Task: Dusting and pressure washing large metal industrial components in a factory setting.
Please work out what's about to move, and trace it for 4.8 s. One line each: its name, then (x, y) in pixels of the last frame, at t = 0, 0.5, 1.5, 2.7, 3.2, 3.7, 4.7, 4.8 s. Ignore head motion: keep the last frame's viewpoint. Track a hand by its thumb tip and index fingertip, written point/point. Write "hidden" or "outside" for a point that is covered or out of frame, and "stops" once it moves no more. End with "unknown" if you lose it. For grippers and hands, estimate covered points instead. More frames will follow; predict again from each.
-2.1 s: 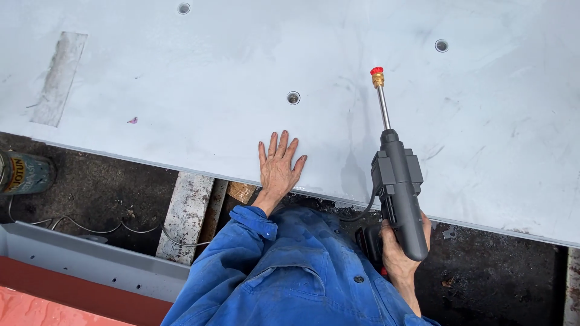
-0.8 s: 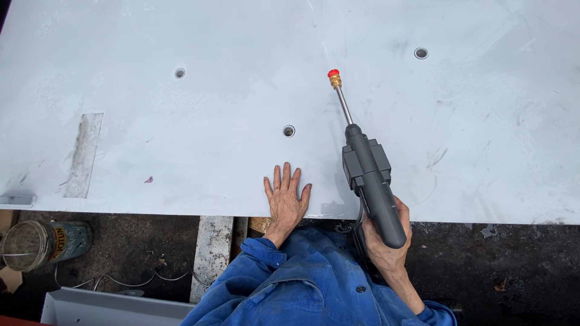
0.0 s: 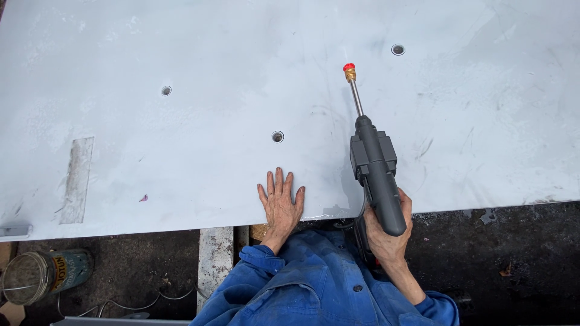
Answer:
dark gray cordless pressure washer gun: (373, 158) (390, 156) (402, 166) (433, 161) (491, 173) (505, 188) (528, 181) (533, 181)
left hand: (304, 188)/(291, 174) (303, 189)/(291, 175) (302, 189)/(291, 175) (302, 189)/(291, 175) (281, 146)/(259, 108) (380, 202)/(376, 177) (387, 204)/(383, 178) (399, 205)/(393, 180)
right hand: (368, 205)/(391, 187) (376, 206)/(402, 189) (389, 215)/(413, 203) (412, 209)/(436, 201) (454, 220)/(478, 217) (466, 234)/(492, 231) (488, 228)/(514, 223) (497, 227)/(523, 222)

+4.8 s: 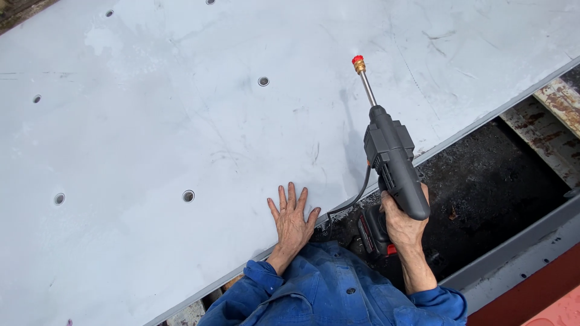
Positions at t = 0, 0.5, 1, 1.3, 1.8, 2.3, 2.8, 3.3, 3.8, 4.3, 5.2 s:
dark gray cordless pressure washer gun: (390, 145) (432, 118) (416, 129) (434, 151) (395, 208) (371, 244) (438, 245) (406, 217) (505, 217) (539, 205) (514, 170)
left hand: (318, 207)/(305, 187) (322, 198)/(309, 185) (312, 198)/(309, 184) (313, 200)/(310, 185) (309, 205)/(301, 183) (311, 207)/(302, 184) (311, 207)/(302, 184) (310, 206)/(302, 184) (312, 202)/(304, 181) (347, 184)/(338, 165) (354, 183)/(342, 163)
right hand: (386, 192)/(399, 180) (424, 167)/(439, 157) (410, 176)/(426, 165) (413, 194)/(430, 190) (378, 248)/(389, 240) (355, 287)/(375, 277) (407, 279)/(409, 282) (391, 259)/(406, 250) (465, 245)/(470, 243) (492, 234)/(517, 233) (491, 212)/(516, 201)

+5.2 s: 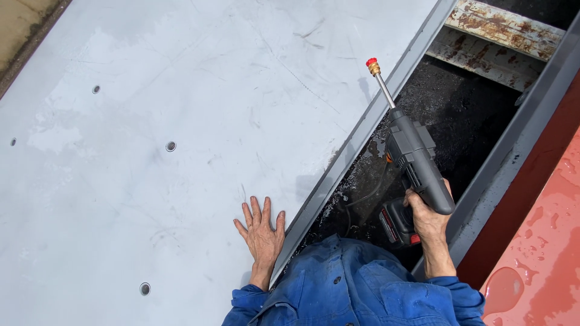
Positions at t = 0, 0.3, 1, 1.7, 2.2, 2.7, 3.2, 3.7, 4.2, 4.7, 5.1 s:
dark gray cordless pressure washer gun: (411, 146) (458, 132) (475, 92) (443, 30) outside outside outside outside outside outside outside
left hand: (284, 215)/(268, 200) (284, 214)/(268, 200) (281, 210)/(253, 198) (276, 217)/(253, 203) (271, 186)/(244, 189) (315, 97)/(290, 93) (316, 99)/(293, 97) stops
right hand: (409, 194)/(425, 176) (439, 179)/(459, 166) (455, 143)/(477, 127) (449, 75)/(461, 55) (484, 29)/(491, 18) (462, 39)/(469, 18) (469, 19)/(473, 8) (456, 16)/(466, 4) (445, 18)/(454, 2) (446, 6)/outside outside

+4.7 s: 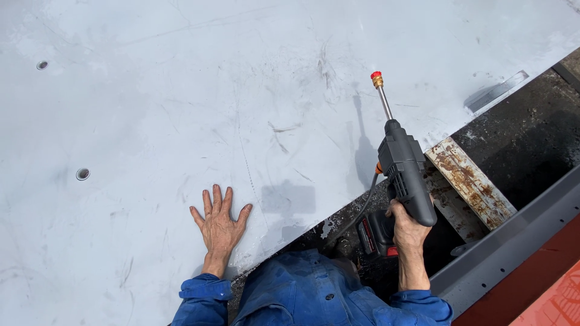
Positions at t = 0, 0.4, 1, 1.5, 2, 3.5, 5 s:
dark gray cordless pressure washer gun: (401, 155) (411, 147) (427, 133) (424, 131) (416, 138) (362, 172) (370, 208)
right hand: (394, 199)/(404, 195) (401, 186)/(401, 188) (411, 173)/(411, 171) (410, 172)/(411, 169) (404, 180)/(406, 177) (365, 220)/(377, 204) (374, 257)/(386, 237)

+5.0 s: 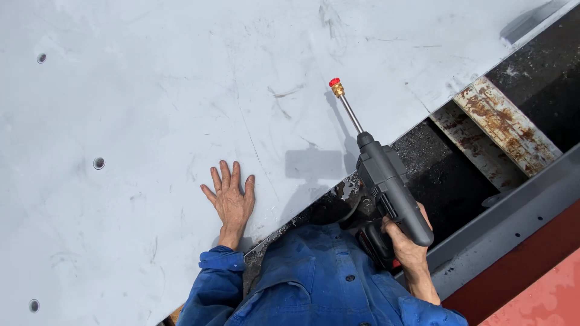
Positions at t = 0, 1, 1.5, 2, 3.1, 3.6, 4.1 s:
dark gray cordless pressure washer gun: (382, 170) (544, 176) (575, 138) (527, 157) (536, 163) (546, 145) (574, 134)
left hand: (252, 178)/(236, 164) (394, 107)/(384, 86) (411, 86)/(403, 68) (398, 85)/(400, 69) (393, 91)/(392, 73) (394, 90)/(394, 72) (398, 89)/(396, 71)
right hand: (387, 221)/(399, 200) (505, 213)/(534, 209) (550, 179)/(577, 169) (513, 201)/(538, 189) (513, 205)/(541, 197) (527, 186)/(553, 177) (550, 176)/(576, 166)

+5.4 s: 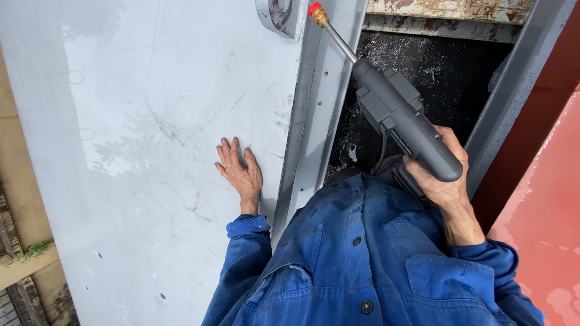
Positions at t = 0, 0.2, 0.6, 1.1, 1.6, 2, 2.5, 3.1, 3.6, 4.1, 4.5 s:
dark gray cordless pressure washer gun: (390, 101) (385, 98) (380, 92) (394, 86) (430, 73) (442, 58) (498, 3) (435, 39) (435, 40) outside outside
left hand: (248, 149)/(237, 138) (248, 150)/(237, 138) (248, 150)/(236, 139) (249, 150)/(237, 139) (248, 151)/(236, 139) (241, 154)/(237, 139) (241, 155)/(237, 140) (243, 154)/(237, 139) (257, 150)/(239, 140) (252, 127)/(227, 122) (263, 6)/outside
right hand: (405, 159)/(421, 133) (398, 155)/(414, 130) (394, 150)/(409, 126) (397, 147)/(412, 124) (418, 142)/(439, 120) (418, 125)/(442, 105) (454, 92)/(490, 67) (429, 126)/(461, 90) (429, 125)/(457, 93) (428, 52)/(448, 7) outside

